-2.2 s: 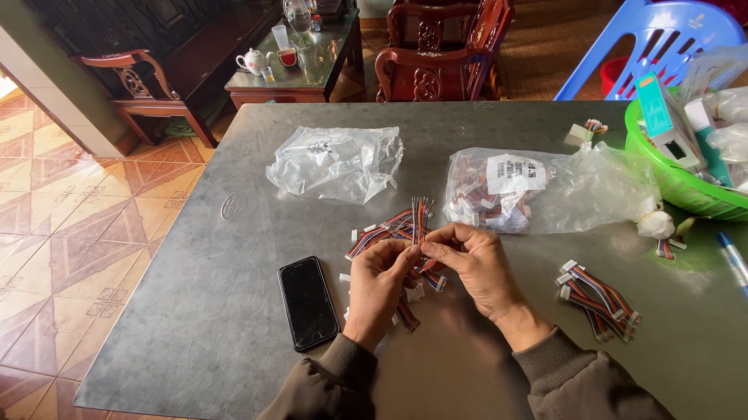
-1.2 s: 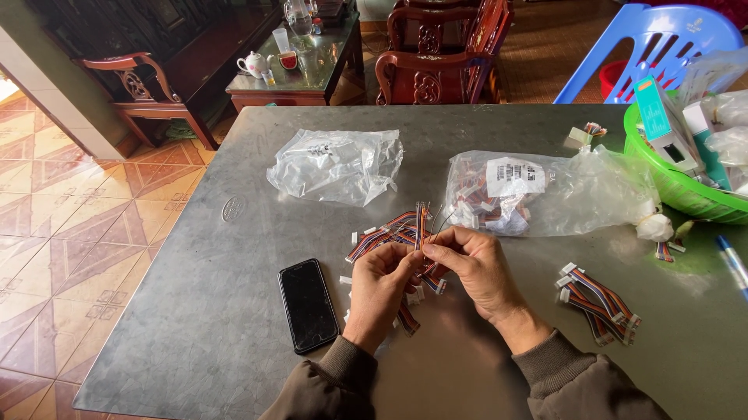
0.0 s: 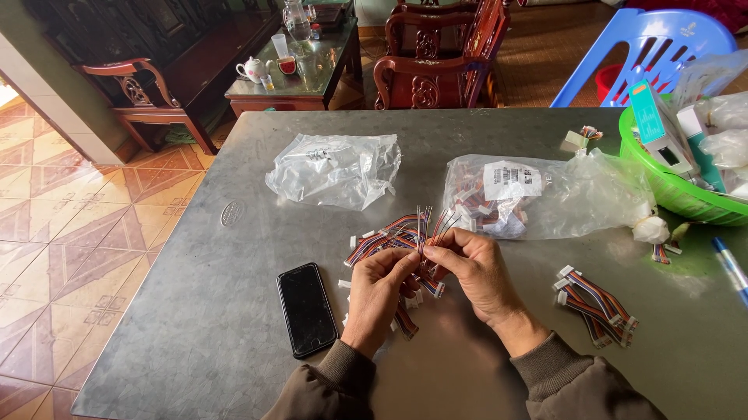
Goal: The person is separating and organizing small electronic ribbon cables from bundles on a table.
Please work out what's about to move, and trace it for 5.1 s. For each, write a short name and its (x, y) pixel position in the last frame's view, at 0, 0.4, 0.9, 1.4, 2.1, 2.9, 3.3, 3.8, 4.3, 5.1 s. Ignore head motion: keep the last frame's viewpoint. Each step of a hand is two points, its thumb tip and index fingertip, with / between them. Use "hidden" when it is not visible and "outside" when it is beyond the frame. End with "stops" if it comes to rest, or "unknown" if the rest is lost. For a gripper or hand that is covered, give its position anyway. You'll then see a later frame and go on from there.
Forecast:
multicolored ribbon cable: (423, 244) (435, 246) (446, 242) (448, 244) (450, 245) (440, 253) (433, 253) (432, 252) (441, 246) (442, 247)
left hand: (418, 252)/(425, 253) (430, 263)/(432, 263) (421, 318)/(402, 303) (430, 299)/(414, 296) (428, 268)/(423, 272) (408, 244)/(417, 238) (409, 245)/(412, 241) (409, 244)/(411, 243) (408, 245)/(413, 238) (401, 245)/(405, 228)
right hand: (422, 249)/(423, 248) (427, 240)/(427, 239) (436, 232)/(434, 239) (437, 232)/(438, 244) (439, 238)/(443, 244) (421, 253)/(429, 253) (416, 261)/(421, 257) (415, 258)/(421, 258) (423, 249)/(428, 249) (425, 252)/(429, 251)

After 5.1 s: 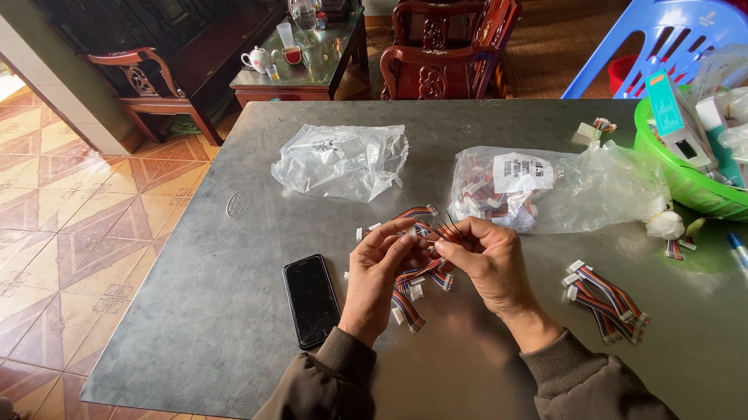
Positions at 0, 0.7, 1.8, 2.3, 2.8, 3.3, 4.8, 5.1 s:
multicolored ribbon cable: (451, 239) (448, 241) (445, 240) (443, 239) (438, 248) (438, 247) (439, 245) (443, 241)
left hand: (410, 237)/(414, 219) (415, 245)/(417, 219) (419, 246)/(421, 221) (418, 246)/(421, 222) (416, 247)/(418, 229) (416, 246)/(417, 231) (419, 240)/(422, 239) (420, 241)/(424, 240)

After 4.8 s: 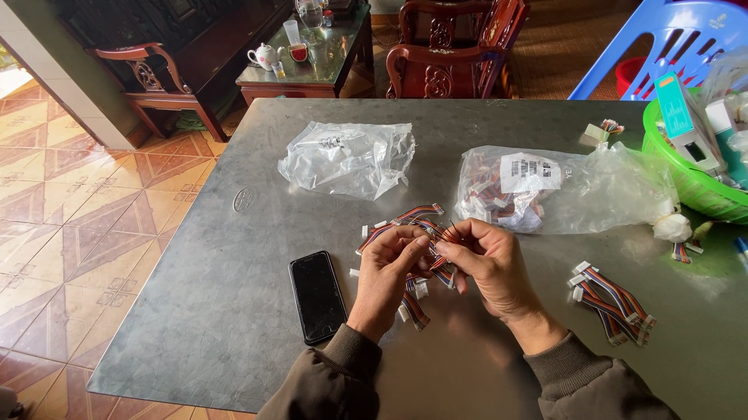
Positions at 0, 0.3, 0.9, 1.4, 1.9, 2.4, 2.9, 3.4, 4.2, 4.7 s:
left hand: (426, 237)/(429, 237) (427, 238)/(431, 238) (429, 250)/(431, 226) stops

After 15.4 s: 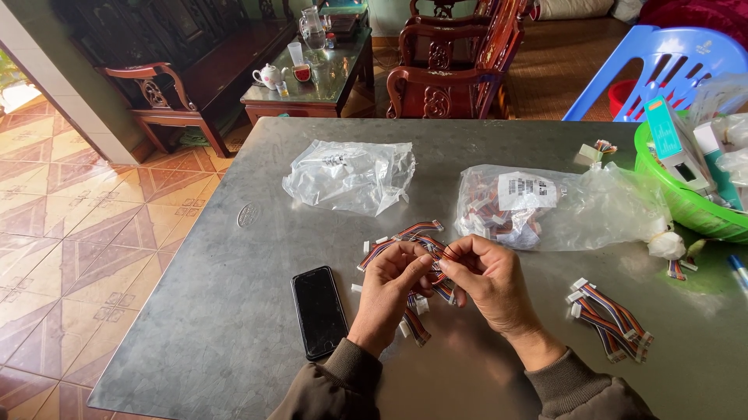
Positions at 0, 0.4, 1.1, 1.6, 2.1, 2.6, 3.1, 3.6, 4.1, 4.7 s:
left hand: (431, 256)/(428, 264) (430, 256)/(427, 263) (432, 268)/(434, 247) (435, 268)/(434, 245) (435, 267)/(433, 244) stops

